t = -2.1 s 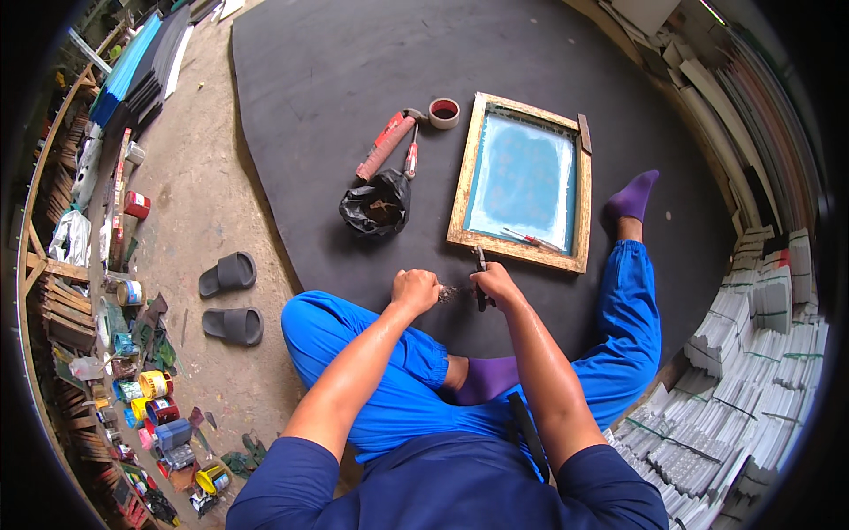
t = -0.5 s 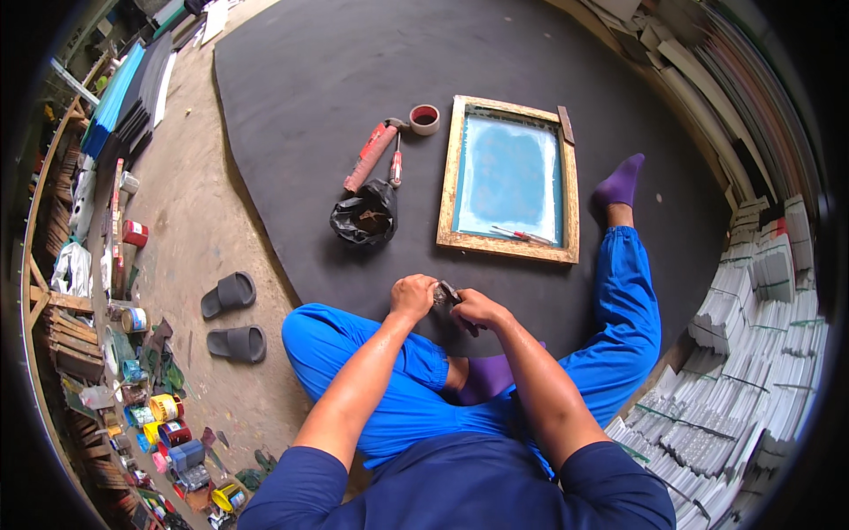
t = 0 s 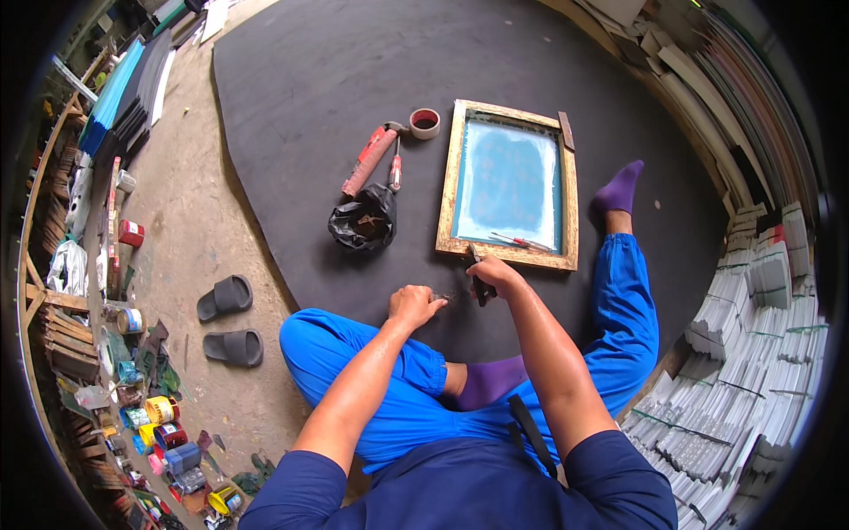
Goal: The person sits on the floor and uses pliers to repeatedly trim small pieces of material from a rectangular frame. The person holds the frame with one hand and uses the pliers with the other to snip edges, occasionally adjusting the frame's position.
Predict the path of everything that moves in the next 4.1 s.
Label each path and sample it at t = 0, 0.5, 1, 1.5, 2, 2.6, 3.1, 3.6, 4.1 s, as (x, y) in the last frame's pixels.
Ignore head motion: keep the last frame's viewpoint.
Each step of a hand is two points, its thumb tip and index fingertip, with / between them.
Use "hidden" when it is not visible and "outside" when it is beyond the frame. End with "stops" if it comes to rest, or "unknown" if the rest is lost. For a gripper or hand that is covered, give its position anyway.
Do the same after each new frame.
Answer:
dark metal pliers: (476, 272) (477, 270) (462, 282) (463, 304) (469, 274) (466, 270) (442, 306) (467, 275) (469, 265)
left hand: (445, 303)/(428, 303) (451, 298)/(435, 302) (443, 281)/(436, 282) (439, 293)/(443, 285) (439, 288)/(439, 284) (438, 284)/(438, 280) (423, 276)/(426, 284) (439, 293)/(428, 291) (439, 287)/(431, 289)
right hand: (470, 272)/(472, 277) (474, 272)/(475, 278) (462, 294)/(461, 295) (456, 307)/(453, 308) (464, 274)/(464, 277) (463, 272)/(470, 270) (440, 314)/(441, 314) (459, 271)/(459, 274) (462, 271)/(468, 270)

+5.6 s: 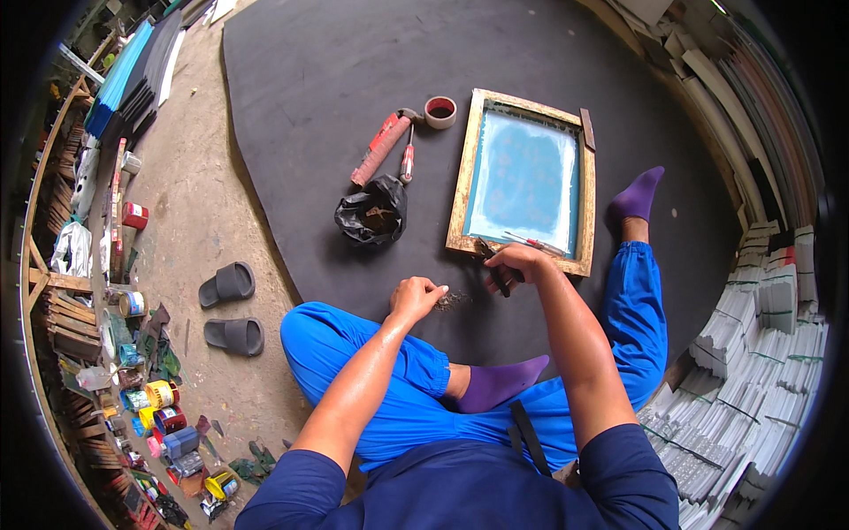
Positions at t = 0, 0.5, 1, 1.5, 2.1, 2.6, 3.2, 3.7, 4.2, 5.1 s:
dark metal pliers: (495, 264) (492, 268) (456, 296) (487, 278) (496, 264) (484, 264) (459, 302) (468, 274) stops
left hand: (446, 289)/(435, 292) (447, 285)/(436, 289) (442, 275)/(447, 282) (444, 297)/(435, 288) (444, 290)/(435, 288) (445, 286)/(437, 287) (437, 272)/(439, 278) (437, 276)/(437, 285) (434, 277)/(434, 285) (444, 283)/(435, 290)
right hand: (489, 264)/(490, 274) (485, 270)/(488, 278) (459, 303)/(463, 299) (475, 274)/(477, 282) (488, 260)/(487, 270) (483, 269)/(487, 274) (454, 305)/(456, 308) (468, 261)/(452, 266) (469, 262)/(451, 266) (459, 277)/(459, 276)

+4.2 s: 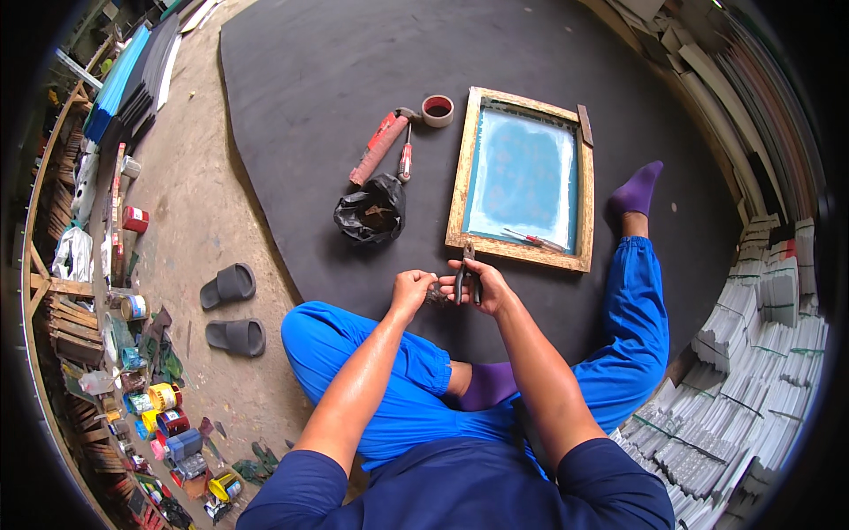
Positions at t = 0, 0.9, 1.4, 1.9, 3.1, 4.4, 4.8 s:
left hand: (434, 275)/(434, 283) (445, 280)/(436, 287) (450, 275)/(443, 282) (450, 274)/(445, 279) (437, 274)/(433, 279) (446, 287)/(438, 277) (452, 276)/(447, 255)
right hand: (470, 259)/(452, 263) (460, 274)/(460, 273) (463, 265)/(466, 273) (473, 270)/(478, 277) (457, 281)/(458, 283) (468, 274)/(466, 277) (475, 277)/(479, 274)

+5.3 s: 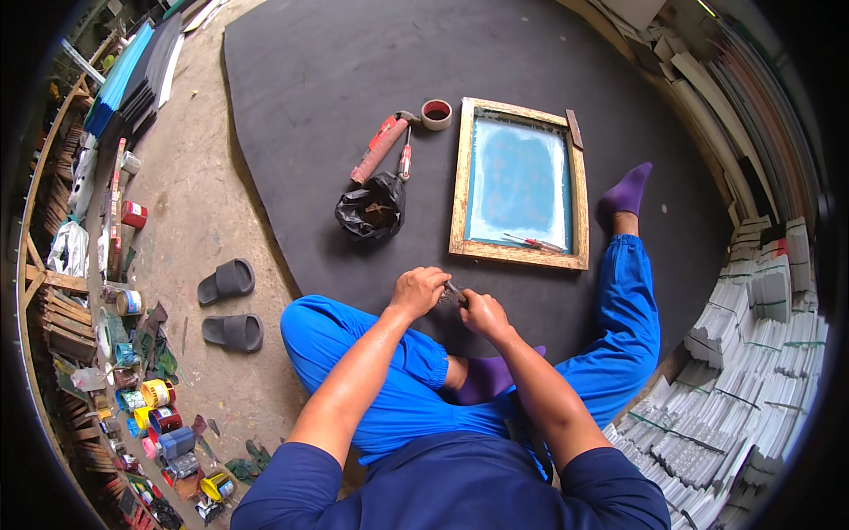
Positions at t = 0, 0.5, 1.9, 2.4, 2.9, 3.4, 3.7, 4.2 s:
dark metal pliers: (459, 297) (473, 294) (475, 268) (461, 306) (480, 271) (481, 269) (476, 263) (456, 305)
left hand: (443, 289)/(449, 272) (443, 301)/(433, 296) (445, 288)/(437, 286) (442, 287)/(441, 283) (446, 298)/(434, 292) (451, 297)/(440, 292) (446, 293)/(437, 287) (438, 285)/(441, 281)
right hand: (464, 307)/(466, 300) (464, 297)/(466, 302) (473, 276)/(475, 275) (459, 314)/(459, 315) (473, 268)/(475, 276) (474, 271)/(476, 280) (473, 272)/(476, 275) (454, 315)/(455, 315)

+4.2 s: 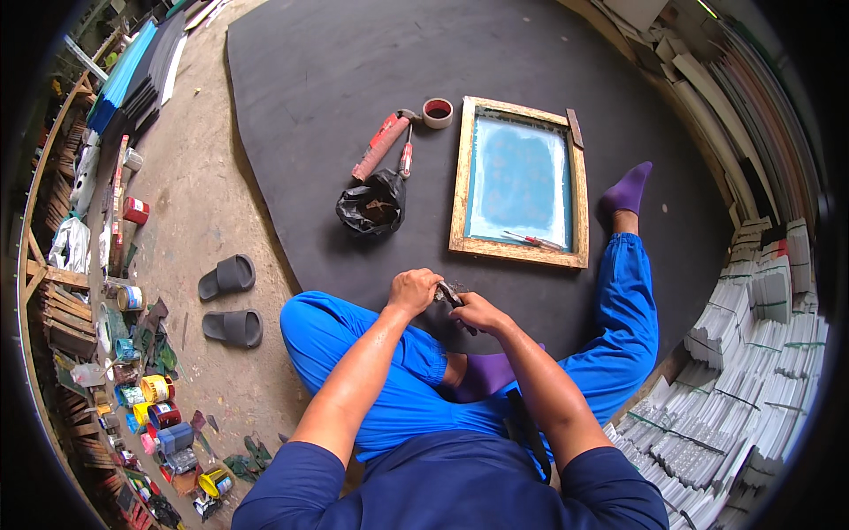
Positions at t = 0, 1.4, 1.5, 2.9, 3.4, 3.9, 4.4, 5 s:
dark metal pliers: (455, 302) (462, 279) (459, 282) (466, 269) (467, 278) (457, 300) (461, 277) (461, 273)
right hand: (453, 312)/(454, 312) (463, 291)/(461, 287) (461, 296)/(459, 291) (462, 276)/(465, 275) (461, 284)/(450, 279) (452, 308)/(445, 305) (460, 264)/(446, 266) (460, 260)/(444, 262)

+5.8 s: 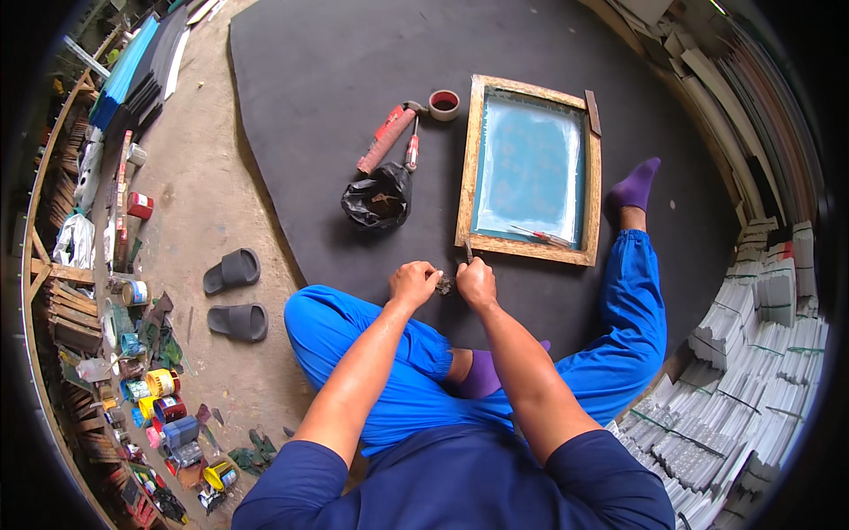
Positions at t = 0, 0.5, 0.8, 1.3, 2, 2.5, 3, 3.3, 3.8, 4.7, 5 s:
dark metal pliers: (470, 260) (468, 259) (466, 260) (474, 260) (454, 298) (468, 272) (472, 266) (475, 264) (458, 287) (478, 270) (477, 264)
left hand: (439, 272)/(433, 274) (439, 239)/(463, 214) (438, 235)/(462, 214) (438, 237)/(464, 212) (437, 275)/(438, 273) (435, 289)/(428, 284) (440, 288)/(429, 282) (441, 286)/(431, 282) (443, 273)/(447, 266) (444, 287)/(431, 281) (448, 285)/(435, 279)
right hand: (465, 265)/(471, 270) (464, 266)/(470, 270) (461, 268)/(469, 272) (476, 269)/(483, 269) (448, 310)/(444, 304) (466, 257)/(451, 263) (465, 261)/(462, 269) (470, 267)/(474, 276) (462, 297)/(462, 292) (465, 271)/(472, 278) (471, 270)/(474, 279)

